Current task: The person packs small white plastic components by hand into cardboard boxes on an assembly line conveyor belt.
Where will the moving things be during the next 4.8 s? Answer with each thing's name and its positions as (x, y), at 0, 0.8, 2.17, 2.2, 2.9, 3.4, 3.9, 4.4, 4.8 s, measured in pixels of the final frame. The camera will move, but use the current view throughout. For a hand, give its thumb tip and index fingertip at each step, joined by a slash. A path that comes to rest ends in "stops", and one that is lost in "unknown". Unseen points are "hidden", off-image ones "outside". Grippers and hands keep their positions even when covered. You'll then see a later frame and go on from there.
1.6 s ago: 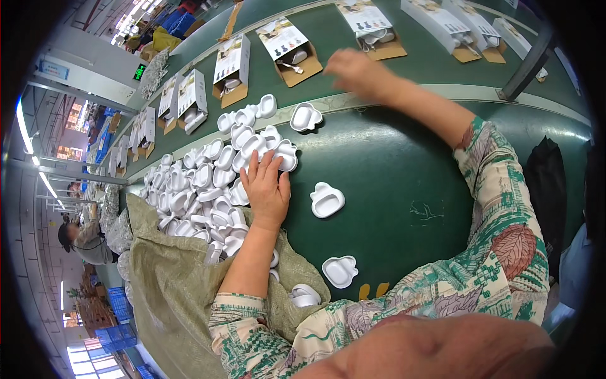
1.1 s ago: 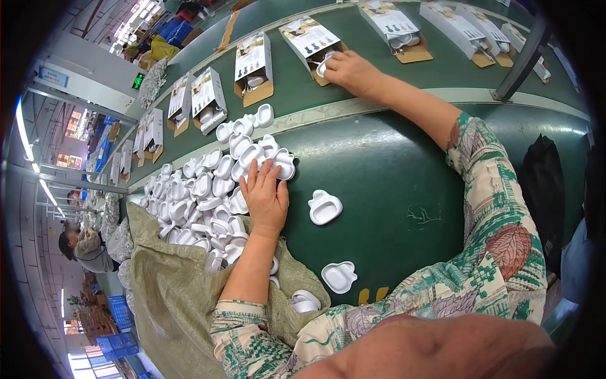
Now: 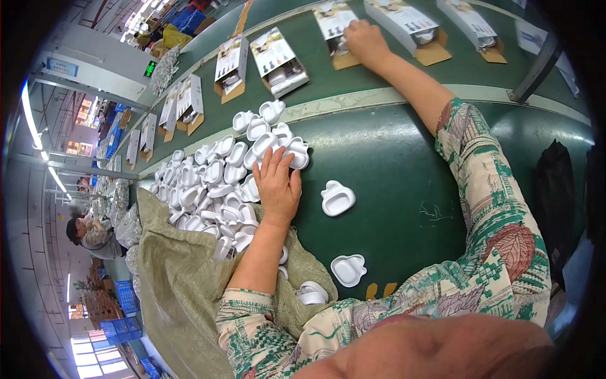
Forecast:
white plastic dish: (343, 44) (387, 40) hidden hidden hidden hidden hidden hidden hidden
white plastic dish: (272, 111) (324, 82) (392, 70) (392, 70) (392, 70) hidden hidden hidden hidden
white plastic dish: (281, 135) (281, 135) (281, 135) (281, 135) (252, 131) (302, 89) (356, 52) (356, 52) hidden
white plastic dish: (264, 145) (264, 145) (213, 168) (211, 169) (237, 154) (237, 154) (249, 122) (312, 61) (312, 61)
white plastic dish: hidden hidden hidden hidden (199, 173) (201, 173) (204, 169) (205, 173) (228, 164)
white plastic dish: (296, 153) (264, 170) (194, 201) stops
left hand: (295, 172)/(292, 157) (264, 165)/(251, 154) (233, 182)/(224, 169) (232, 182)/(223, 169) (234, 176)/(226, 165) (231, 177)/(227, 167) (234, 175)/(228, 164) (231, 180)/(225, 168) (235, 182)/(228, 169)
right hand: (350, 41)/(348, 37) (339, 92)/(334, 89) (272, 93)/(262, 88) (260, 114)/(249, 111) (278, 134)/(275, 126) (312, 68)/(305, 62) (266, 123)/(264, 121) (270, 103)/(261, 95) (257, 163)/(253, 157)

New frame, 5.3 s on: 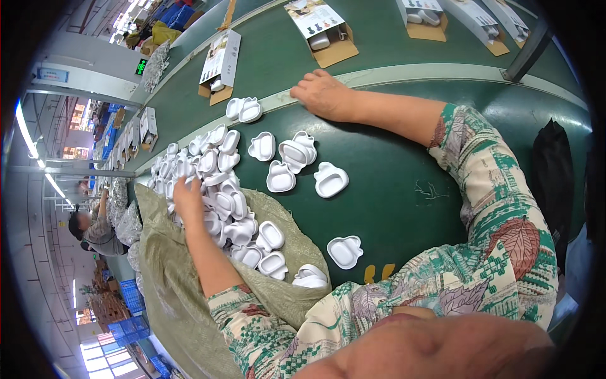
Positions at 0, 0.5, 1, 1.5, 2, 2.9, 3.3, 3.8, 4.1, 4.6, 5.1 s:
white plastic dish: (289, 79) (329, 37) (402, 32) (402, 32) (402, 32) (402, 32) hidden hidden hidden hidden hidden
white plastic dish: (295, 153) (295, 153) (309, 147) (318, 104) (338, 55) (397, 3) outside outside outside outside hidden
white plastic dish: hidden (287, 63) (287, 63) (287, 63) (287, 63) (287, 63) (363, 41) (303, 117) stops
white plastic dish: hidden hidden (257, 92) (257, 92) (257, 92) (257, 92) (352, 53) (337, 28) (341, 57) (311, 92) (311, 92)
white plastic dish: hidden hidden hidden (341, 31) (341, 31) (341, 31) (341, 31) (338, 12) (320, 43) (299, 43) (335, 33)
white plastic dish: hidden hidden hidden hidden (303, 60) (303, 60) (303, 60) (303, 60) (303, 60) (303, 60) (282, 77)
left hand: (195, 178)/(184, 176) (191, 190)/(183, 186) (228, 161)/(218, 151) (218, 164)/(212, 155) (248, 158)/(232, 145) unknown
right hand: (305, 103)/(299, 96) (339, 35)/(338, 27) (320, 195)/(311, 188) (332, 129)/(328, 125) (338, 76)/(334, 72) (400, 9)/(395, 3) (371, 50)/(372, 45) (351, 24)/(351, 22) (331, 42)/(333, 40) (305, 42)/(301, 38) (303, 79)/(300, 78)

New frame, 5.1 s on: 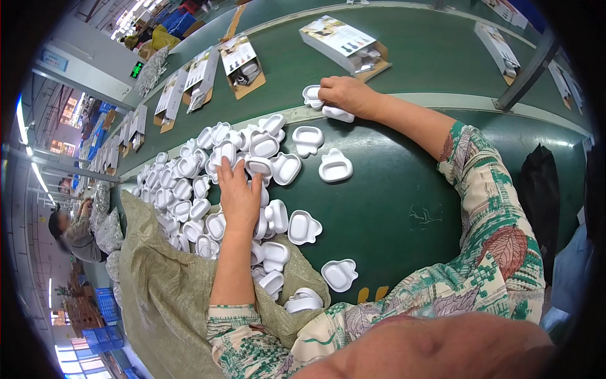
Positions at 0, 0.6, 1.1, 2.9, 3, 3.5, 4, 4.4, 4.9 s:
white plastic dish: (308, 139) (308, 139) (308, 139) (287, 57) (299, 50) (321, 51) (366, 52) stops
white plastic dish: (338, 113) (338, 113) (330, 131) (361, 43) (361, 43) hidden hidden hidden hidden
white plastic dish: (313, 96) (270, 65) (432, 42) (432, 42) (432, 42) hidden hidden hidden hidden
white plastic dish: (272, 124) (272, 124) (272, 124) (272, 124) (272, 124) (272, 124) (260, 130) (287, 73) (317, 66)
left hand: (257, 177)/(241, 163) (252, 174)/(238, 159) (255, 178)/(240, 163) (254, 171)/(238, 157) (253, 171)/(238, 157) (246, 186)/(230, 172) (251, 183)/(235, 168) stops
right hand: (329, 101)/(325, 99) (279, 65)/(275, 62) (349, 143)/(351, 134) (292, 60)/(294, 54) (298, 56)/(301, 50) (313, 53)/(320, 41) (271, 149)/(268, 145) (294, 77)/(292, 73) (278, 113)/(271, 106)

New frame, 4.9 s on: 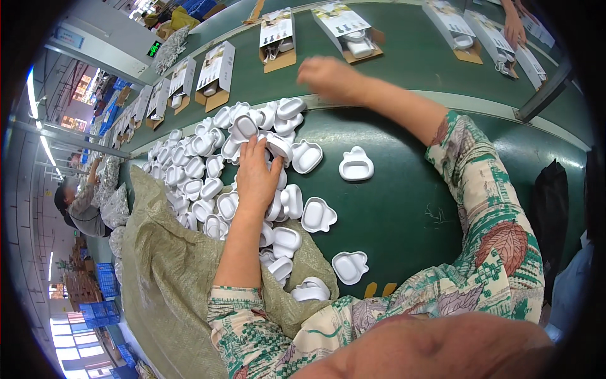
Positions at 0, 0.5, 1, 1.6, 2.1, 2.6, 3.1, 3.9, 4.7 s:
white plastic dish: (291, 107) (309, 56) (347, 28) (347, 28) (347, 28) (347, 28) hidden hidden hidden
white plastic dish: (288, 122) (288, 122) (288, 122) (300, 72) (403, 48) (403, 48) (403, 48) hidden hidden
white plastic dish: hidden (273, 110) (273, 110) (273, 110) (273, 110) (295, 56) (322, 41) (322, 41) hidden
white plastic dish: (244, 126) (244, 126) (244, 126) (244, 126) (244, 126) (244, 126) (250, 127) (300, 68) (351, 55)
white plastic dish: hidden hidden hidden hidden hidden hidden hidden (254, 123) (240, 129)
right hand: (314, 88)/(308, 80) (319, 63)/(314, 59) (322, 51)/(317, 45) (306, 82)/(302, 71) (295, 99)/(284, 88) (306, 64)/(301, 61) (265, 115)/(256, 107) (310, 73)/(309, 71) (247, 122)/(242, 122)

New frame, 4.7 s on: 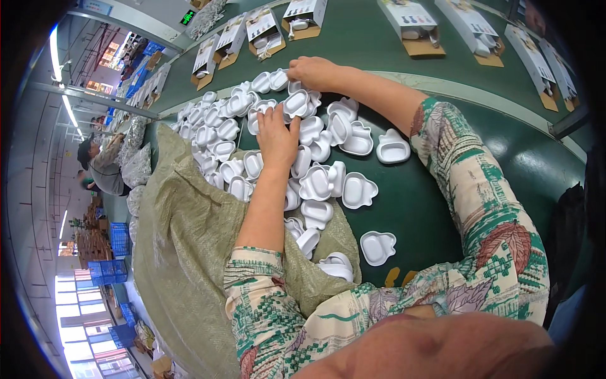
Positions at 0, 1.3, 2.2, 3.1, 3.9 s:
white plastic dish: (295, 85) (313, 21) (383, 14) (383, 14) hidden
white plastic dish: hidden (283, 90) (332, 31) (393, 25) hidden
white plastic dish: hidden (233, 75) (233, 75) (302, 32) (362, 18)
white plastic dish: hidden (289, 84) (289, 84) (289, 84) (301, 62)
white plastic dish: hidden hidden (235, 91) (243, 92) (249, 89)
left hand: (296, 120)/(279, 105) (265, 112)/(262, 95) (260, 108)/(257, 95) stops
right hand: (302, 80)/(295, 80) (325, 24)/(326, 19) (338, 38)/(340, 33) (323, 36)/(319, 32) (316, 71)/(315, 68)

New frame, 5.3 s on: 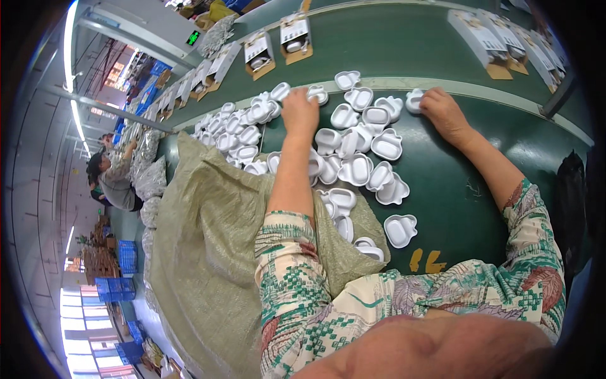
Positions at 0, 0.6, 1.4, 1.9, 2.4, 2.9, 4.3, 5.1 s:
white plastic dish: (416, 100) (421, 98) (355, 35) (393, 35) (393, 35) (393, 35) hidden hidden
white plastic dish: (347, 80) (347, 80) (347, 80) (342, 71) (378, 43) (411, 37) (411, 37) hidden
white plastic dish: hidden hidden (299, 80) (299, 80) (299, 80) (382, 72) (390, 34) (390, 34)
white plastic dish: hidden hidden (279, 81) (279, 81) (279, 81) (279, 81) (390, 61) (392, 34)
left hand: (314, 98)/(306, 91) (263, 121)/(248, 121) (272, 109)/(259, 104) (270, 109)/(257, 104) (273, 106)/(261, 100) (273, 105)/(261, 100) (269, 112)/(257, 105) (269, 106)/(258, 103)
right hand: (424, 110)/(424, 106) (426, 107)/(428, 103) (361, 40)/(355, 35) (351, 68)/(352, 63) (383, 50)/(385, 46) (379, 63)/(382, 56) (398, 67)/(402, 62) (380, 115)/(372, 104)

